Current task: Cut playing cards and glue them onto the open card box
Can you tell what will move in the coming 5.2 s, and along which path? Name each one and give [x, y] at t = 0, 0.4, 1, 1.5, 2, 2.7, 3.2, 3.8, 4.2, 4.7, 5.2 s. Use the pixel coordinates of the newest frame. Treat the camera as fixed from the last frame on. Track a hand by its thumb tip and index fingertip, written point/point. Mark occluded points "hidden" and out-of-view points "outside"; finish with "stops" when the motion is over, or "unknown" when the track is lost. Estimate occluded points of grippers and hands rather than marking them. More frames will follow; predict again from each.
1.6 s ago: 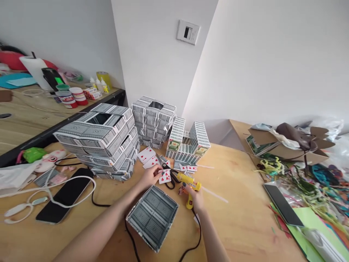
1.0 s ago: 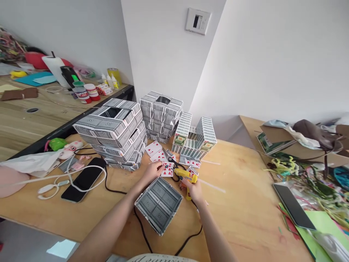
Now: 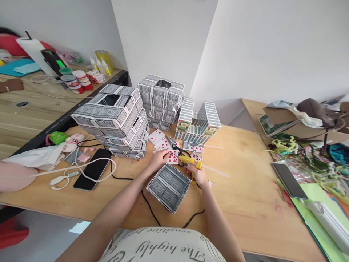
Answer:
yellow hot glue gun: [191, 162] [190, 162] [191, 160] [192, 160] [230, 165] [222, 161] stops
folded hearts playing card: [172, 156] [172, 157] [171, 157] [170, 155] [170, 156] [170, 154] [165, 150] [168, 151] [173, 153] [176, 154] [178, 155]
small cut card strip: [210, 183] [210, 183] [210, 183] [210, 183] [210, 183] [210, 183] [210, 183] [208, 189] [204, 161] [190, 147] [192, 148]
left hand: [170, 155]/[167, 160] [170, 155]/[167, 160] [169, 154]/[167, 159] [167, 153]/[164, 158] [167, 153]/[165, 156] [166, 152]/[164, 157] [163, 149]/[161, 154] [165, 150]/[162, 155] [170, 150]/[166, 154] [173, 149]/[175, 151] [175, 151]/[180, 149]
right hand: [187, 165]/[188, 169] [185, 165]/[189, 171] [186, 165]/[190, 171] [187, 165]/[189, 171] [223, 167]/[222, 164] [203, 163]/[201, 167] [202, 159]/[200, 158] [206, 192]/[209, 189] [201, 166]/[203, 169] [187, 153]/[189, 159] [187, 152]/[190, 158]

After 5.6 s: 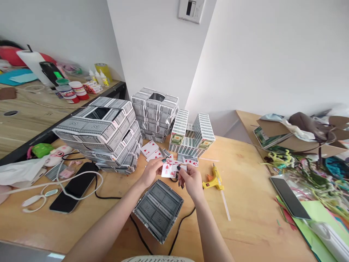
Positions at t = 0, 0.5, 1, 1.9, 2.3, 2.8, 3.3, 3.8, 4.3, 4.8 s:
folded hearts playing card: [169, 170] [170, 175] [170, 176] [173, 170] [170, 174] [174, 173] [175, 178] [175, 180] [172, 175] [191, 169]
small cut card strip: [179, 167] hidden hidden hidden [177, 161] [178, 158] [177, 167] [178, 169] [174, 164] [197, 162]
left hand: [164, 161]/[171, 165] [173, 170]/[175, 166] [172, 172]/[174, 170] [169, 169]/[172, 171] [170, 167]/[170, 167] [175, 167]/[175, 167] [176, 173]/[171, 176] [177, 174]/[171, 177] [171, 171]/[169, 174] [155, 165]/[158, 160]
right hand: [179, 167]/[181, 174] [178, 168]/[179, 176] [180, 172]/[176, 175] [179, 168]/[174, 168] [209, 155]/[205, 158] [178, 172]/[179, 180] [179, 163]/[179, 166] [181, 164]/[180, 167] [178, 170]/[176, 171] [196, 170]/[195, 168]

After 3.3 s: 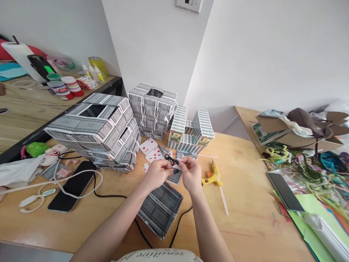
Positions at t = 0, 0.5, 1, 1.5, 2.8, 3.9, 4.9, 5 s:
yellow hot glue gun: [214, 175] [214, 175] [214, 175] [214, 175] [214, 175] [197, 169] [193, 167] [193, 167]
folded hearts playing card: [174, 176] [174, 178] [171, 173] [190, 166] [178, 185] stops
small cut card strip: [177, 165] [177, 167] [173, 162] [197, 160] [181, 175] stops
folded hearts playing card: hidden hidden hidden [155, 157] [153, 157] [165, 157] [168, 164] [168, 164]
left hand: [175, 171]/[170, 174] [176, 172]/[170, 175] [170, 169]/[168, 172] [154, 163]/[157, 158] [152, 160]/[153, 158] [159, 156]/[161, 155] [162, 160]/[164, 160] [162, 160]/[164, 161]
right hand: [178, 161]/[178, 163] [180, 162]/[179, 165] [178, 168]/[175, 169] [195, 167]/[194, 165] [197, 168]/[198, 180] [193, 175]/[189, 174] [190, 171]/[188, 178] [189, 172]/[188, 179]

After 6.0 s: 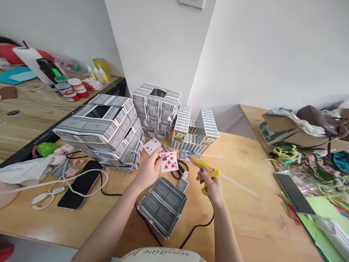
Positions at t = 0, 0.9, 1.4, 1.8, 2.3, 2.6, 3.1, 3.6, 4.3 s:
yellow hot glue gun: [206, 168] [219, 177] stops
folded hearts playing card: [169, 162] [151, 162] [151, 163] [157, 162] [161, 166] [161, 167] [161, 166] [164, 169] [167, 172]
left hand: [161, 159]/[163, 160] [144, 161]/[148, 157] [143, 163]/[145, 160] [151, 161]/[152, 162] [156, 162]/[158, 161] [156, 164]/[160, 161] [157, 159]/[163, 160] [166, 162]/[167, 161] [166, 166]/[166, 168]
right hand: [202, 171]/[200, 175] [184, 165]/[181, 166] [163, 159]/[161, 160] [175, 160]/[174, 163] [172, 162]/[172, 165] unknown

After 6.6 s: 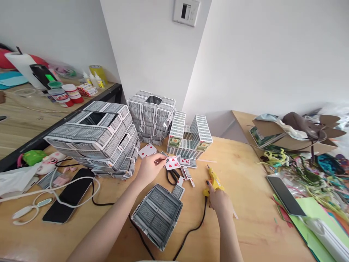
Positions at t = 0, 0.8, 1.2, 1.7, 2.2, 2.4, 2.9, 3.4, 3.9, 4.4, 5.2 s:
yellow hot glue gun: [215, 180] [201, 176] [194, 171] [195, 171] [197, 172] [212, 175] [213, 181] [215, 188] stops
folded hearts playing card: [172, 163] [170, 165] [171, 168] [170, 170] [168, 170] [165, 167] [149, 161] [148, 168] [151, 168] [159, 172] [161, 172]
left hand: [166, 161]/[168, 160] [163, 164]/[165, 163] [163, 165]/[166, 164] [163, 166]/[166, 165] [160, 165]/[163, 165] [156, 164]/[158, 163] [141, 162]/[144, 159] [140, 168]/[143, 166] [142, 168]/[144, 167] [152, 169]/[153, 166] [151, 165]/[155, 169]
right hand: [210, 184]/[210, 194] [194, 183]/[197, 187] [190, 179]/[195, 185] [190, 179]/[196, 187] [192, 180]/[198, 187] [204, 182]/[206, 186] unknown

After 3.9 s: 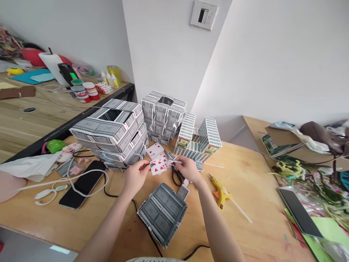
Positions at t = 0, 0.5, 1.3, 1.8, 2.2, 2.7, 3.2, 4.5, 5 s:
folded hearts playing card: [158, 166] [167, 171] [168, 171] [171, 174] [171, 176] [174, 180] [180, 172] hidden [187, 173]
small cut card strip: [171, 163] [177, 166] [178, 164] hidden hidden hidden [189, 171] hidden [194, 174]
folded hearts playing card: hidden hidden hidden hidden hidden hidden hidden [176, 176] [168, 166]
left hand: [151, 166]/[152, 164] [160, 167]/[161, 164] [160, 163]/[164, 168] [174, 170]/[174, 169] [172, 172]/[172, 174] [175, 176]/[171, 178] [163, 168]/[166, 164] [172, 170]/[175, 170] [163, 165]/[165, 163]
right hand: [176, 165]/[173, 165] [179, 168]/[173, 161] [180, 167]/[178, 161] [182, 170]/[183, 168] [182, 172]/[184, 173] [184, 179]/[185, 182] [191, 171]/[192, 170] [192, 178]/[189, 176] [216, 188]/[225, 195]

